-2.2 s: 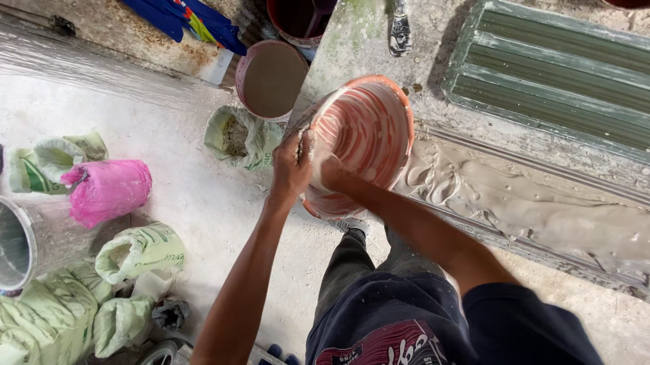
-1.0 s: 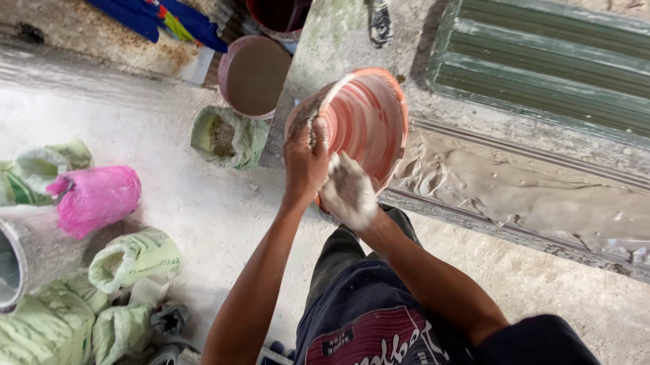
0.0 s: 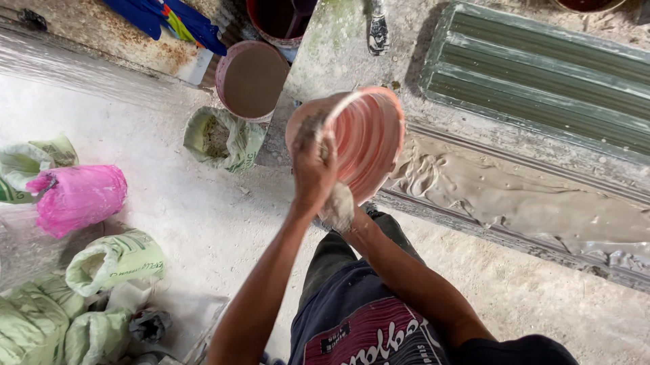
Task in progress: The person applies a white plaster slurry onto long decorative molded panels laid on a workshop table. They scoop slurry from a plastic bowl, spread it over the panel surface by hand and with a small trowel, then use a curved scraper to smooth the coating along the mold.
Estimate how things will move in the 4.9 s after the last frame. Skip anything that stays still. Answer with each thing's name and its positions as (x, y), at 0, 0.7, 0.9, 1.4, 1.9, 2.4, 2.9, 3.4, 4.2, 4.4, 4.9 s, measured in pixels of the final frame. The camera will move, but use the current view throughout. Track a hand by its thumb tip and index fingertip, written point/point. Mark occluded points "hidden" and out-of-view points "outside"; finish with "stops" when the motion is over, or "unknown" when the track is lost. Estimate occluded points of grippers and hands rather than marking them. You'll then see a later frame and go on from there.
orange plastic bucket streaked with plaster: (347, 142) (328, 129) (315, 129) (261, 95) outside outside stops
curved metal scraper: hidden hidden outside outside outside outside outside outside (403, 154) (399, 176) (377, 132)
left hand: (322, 127)/(315, 109) (286, 125)/(283, 126) (261, 129)/(259, 127) (216, 122)/(217, 104) outside (291, 35)/(285, 42) (304, 164)/(293, 151) (315, 209)/(298, 201) (376, 188)/(364, 174) (375, 205)/(365, 196) (359, 167)/(355, 166)
right hand: (321, 175)/(310, 181) (387, 133)/(389, 141) (379, 167)/(381, 163) (450, 139)/(435, 149) (445, 195)/(432, 194) (448, 195)/(436, 194) (493, 11)/(497, 21) outside (411, 128)/(411, 135) (401, 150)/(402, 156) (382, 86)/(383, 86)

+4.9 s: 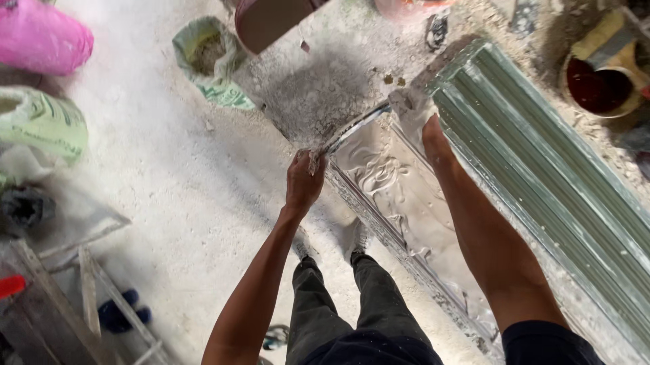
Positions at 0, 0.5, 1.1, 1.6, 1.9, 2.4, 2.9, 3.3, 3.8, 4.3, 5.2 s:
curved metal scraper: (356, 125) (353, 128) (357, 126) (358, 125) (362, 131) (381, 153) (418, 189) (458, 227) (515, 290) (572, 352) outside
left hand: (325, 154)/(322, 152) (315, 149)/(314, 145) (316, 145)/(311, 128) (322, 147)/(316, 137) (327, 154)/(316, 144) (345, 176)/(335, 166) (373, 209)/(365, 200) (407, 235)/(401, 224) (455, 289)/(447, 278) (497, 344)/(489, 333) outside
right hand: (384, 90)/(385, 93) (372, 99)/(379, 100) (378, 97)/(380, 92) (388, 95)/(387, 93) (397, 104)/(398, 103) (420, 128)/(417, 129) (453, 166)/(449, 166) (489, 194)/(485, 195) (540, 252)/(533, 251) (590, 307)/(588, 306) outside

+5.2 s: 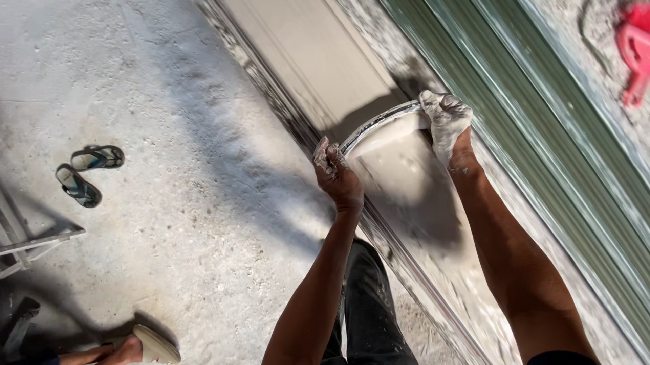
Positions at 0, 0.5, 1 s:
curved metal scraper: (378, 121) (449, 220) (513, 309)
left hand: (330, 150)/(325, 139) (398, 247)/(393, 234) (466, 336)/(457, 321)
right hand: (425, 94)/(428, 101) (499, 202)/(495, 205) (560, 289)/(554, 290)

